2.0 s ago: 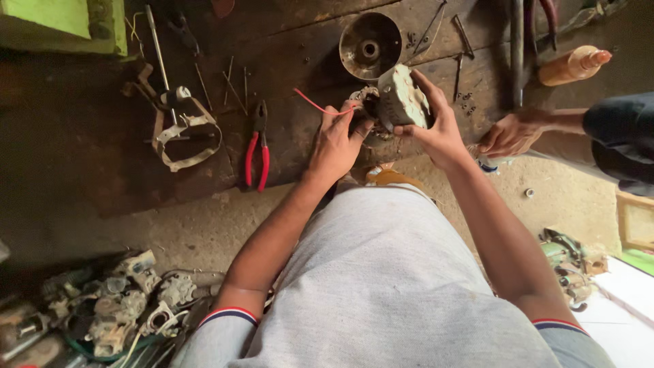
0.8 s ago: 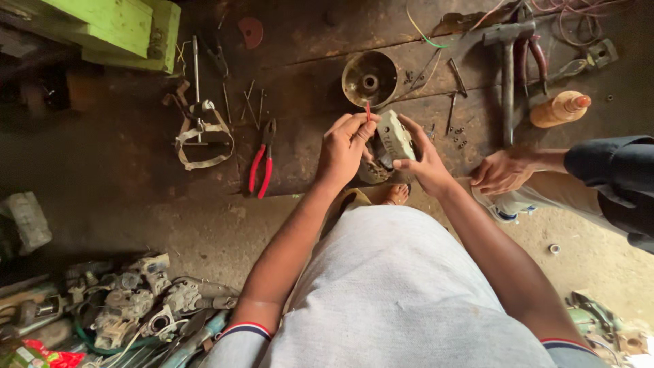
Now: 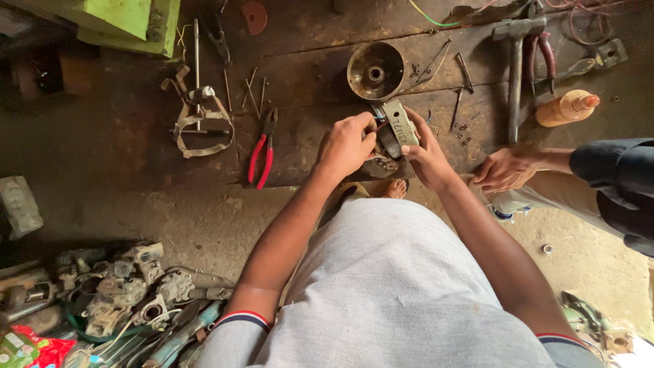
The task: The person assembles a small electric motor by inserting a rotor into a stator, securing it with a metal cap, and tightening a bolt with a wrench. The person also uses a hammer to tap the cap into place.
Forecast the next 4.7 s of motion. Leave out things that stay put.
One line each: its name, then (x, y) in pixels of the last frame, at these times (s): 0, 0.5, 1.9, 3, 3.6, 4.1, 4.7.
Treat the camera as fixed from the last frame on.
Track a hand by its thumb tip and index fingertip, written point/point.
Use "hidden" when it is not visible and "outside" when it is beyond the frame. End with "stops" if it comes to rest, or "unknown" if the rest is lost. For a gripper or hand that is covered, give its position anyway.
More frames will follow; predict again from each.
left hand: (374, 133)/(370, 127) (383, 133)/(387, 125) (379, 131)/(390, 125) (377, 139)/(389, 127) (382, 140)/(395, 129) (382, 139)/(393, 130) (377, 134)/(369, 108)
right hand: (402, 149)/(402, 110) (404, 153)/(401, 111) (400, 157)/(402, 112) (401, 156)/(404, 115) (402, 158)/(405, 116) (399, 163)/(403, 118) (392, 165)/(397, 119)

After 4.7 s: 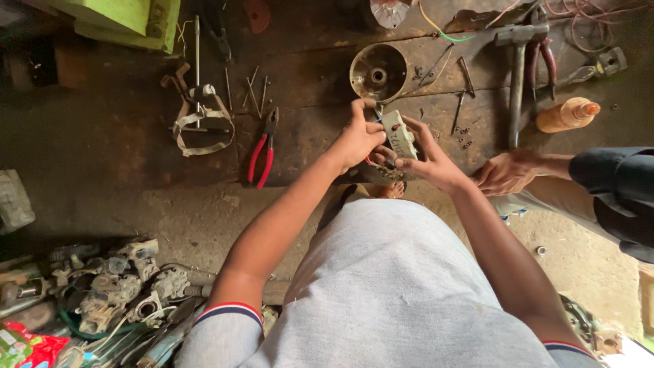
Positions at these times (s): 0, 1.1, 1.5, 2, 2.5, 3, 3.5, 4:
pale grey metal motor end cap: (400, 137) (399, 143) (397, 146) (385, 140) (374, 149) (367, 159) (387, 166) (387, 160)
copper-wound motor stator with rotor and lead wires: (383, 163) (383, 163) (383, 163) (383, 163) (383, 163) (364, 131) (384, 131) (387, 117)
left hand: (382, 134)/(374, 107) (397, 110)/(393, 108) (406, 98)/(407, 93) (393, 98)/(392, 95) (330, 102)/(340, 103) (367, 133)/(362, 121) (382, 149)/(379, 137) (381, 144)/(377, 129)
right hand: (397, 165)/(402, 118) (395, 161)/(405, 120) (387, 168)/(403, 120) (368, 163)/(407, 117) (366, 182)/(396, 130) (372, 180)/(368, 152) (370, 188)/(412, 134) (370, 180)/(413, 130)

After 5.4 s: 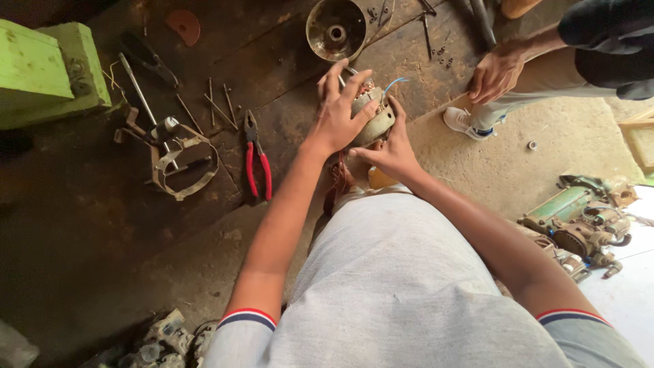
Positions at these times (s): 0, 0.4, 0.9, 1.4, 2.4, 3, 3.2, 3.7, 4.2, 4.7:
copper-wound motor stator with rotor and lead wires: (363, 103) (363, 98) (372, 95) (369, 93) (377, 91) (388, 93) (387, 93) (386, 94) (390, 95) (408, 95)
left hand: (375, 106)/(366, 72) (369, 103)/(360, 75) (370, 106)/(362, 79) (369, 107)/(358, 79) (388, 106)/(394, 89) (381, 110)/(381, 101) (384, 113)/(381, 103) (375, 118)/(376, 107) stops
right hand: (352, 153)/(390, 96) (348, 145)/(390, 102) (355, 153)/(394, 105) (403, 110)/(405, 92) (362, 147)/(398, 101) (359, 153)/(393, 108) (357, 153)/(391, 108) (361, 152)/(392, 108) (360, 149)/(387, 105) (359, 149)/(386, 107)

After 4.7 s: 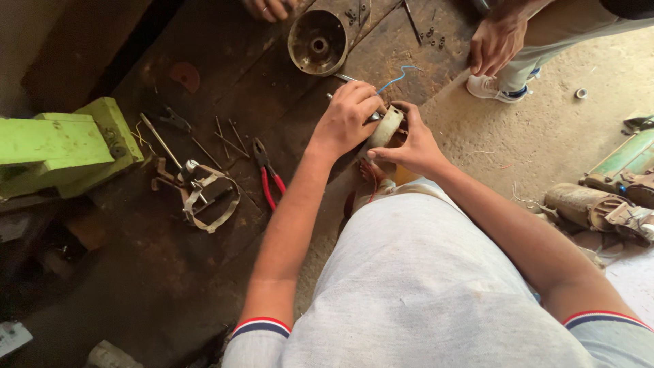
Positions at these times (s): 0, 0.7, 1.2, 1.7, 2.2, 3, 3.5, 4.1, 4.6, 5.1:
left hand: (378, 122)/(378, 109) (379, 121)/(376, 110) (376, 124)/(372, 117) (378, 119)/(376, 118) (377, 126)/(378, 117) (378, 125)/(379, 115) (370, 129)/(378, 115) (379, 129)/(377, 123) (382, 131)/(380, 122) (380, 128)/(383, 119)

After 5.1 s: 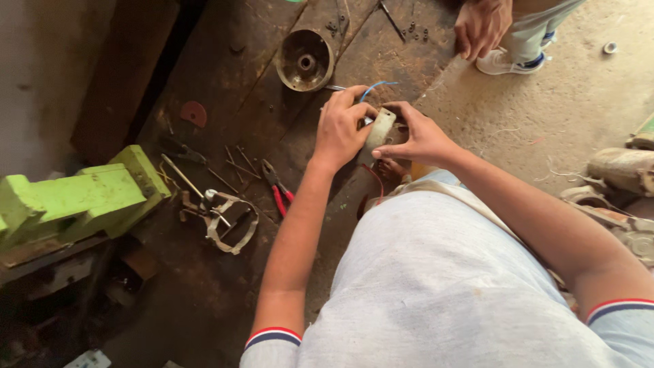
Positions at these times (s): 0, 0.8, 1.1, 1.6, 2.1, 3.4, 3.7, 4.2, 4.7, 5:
left hand: (372, 125)/(373, 115) (373, 122)/(371, 115) (372, 124)/(372, 111) (367, 110)/(358, 99) (374, 110)/(371, 104) (372, 106)/(371, 110) (376, 105)/(374, 110) (373, 111)/(379, 110) (377, 118)/(379, 112) (382, 119)/(380, 111)
right hand: (377, 155)/(385, 106) (392, 114)/(394, 107) (397, 110)/(399, 103) (398, 111)/(401, 98) (408, 112)/(400, 105) (414, 122)/(404, 112) (413, 123)/(403, 113) (409, 126)/(402, 119) (410, 128)/(400, 122) (405, 121)/(401, 109)

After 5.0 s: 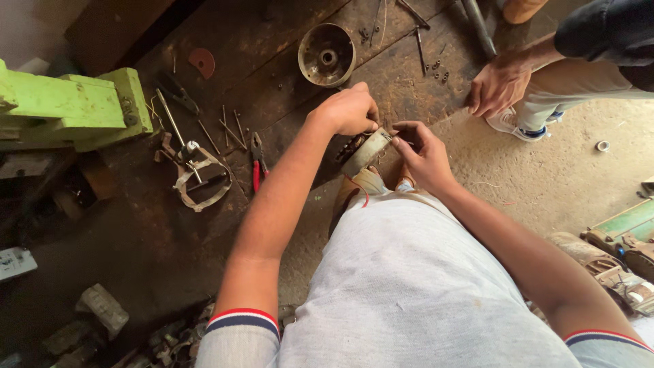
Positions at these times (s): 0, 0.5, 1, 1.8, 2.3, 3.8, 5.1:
pale grey metal motor end cap: (367, 152) (367, 152) (367, 152) (362, 145) (360, 145) (369, 135) (369, 135)
copper-wound motor stator with rotor and lead wires: (353, 138) (353, 138) (353, 138) (352, 125) (349, 125) (355, 116) hidden
left hand: (374, 130)/(374, 122) (383, 101)/(376, 99) (371, 104)/(373, 98) (368, 91)/(370, 86) (368, 99)/(365, 97) (376, 151)/(349, 84) (337, 134)/(344, 117)
right hand: (394, 139)/(394, 127) (391, 137)/(396, 130) (393, 133)/(396, 103) (397, 126)/(406, 123) (409, 131)/(413, 134) (389, 128)/(394, 125) (385, 118)/(369, 116)

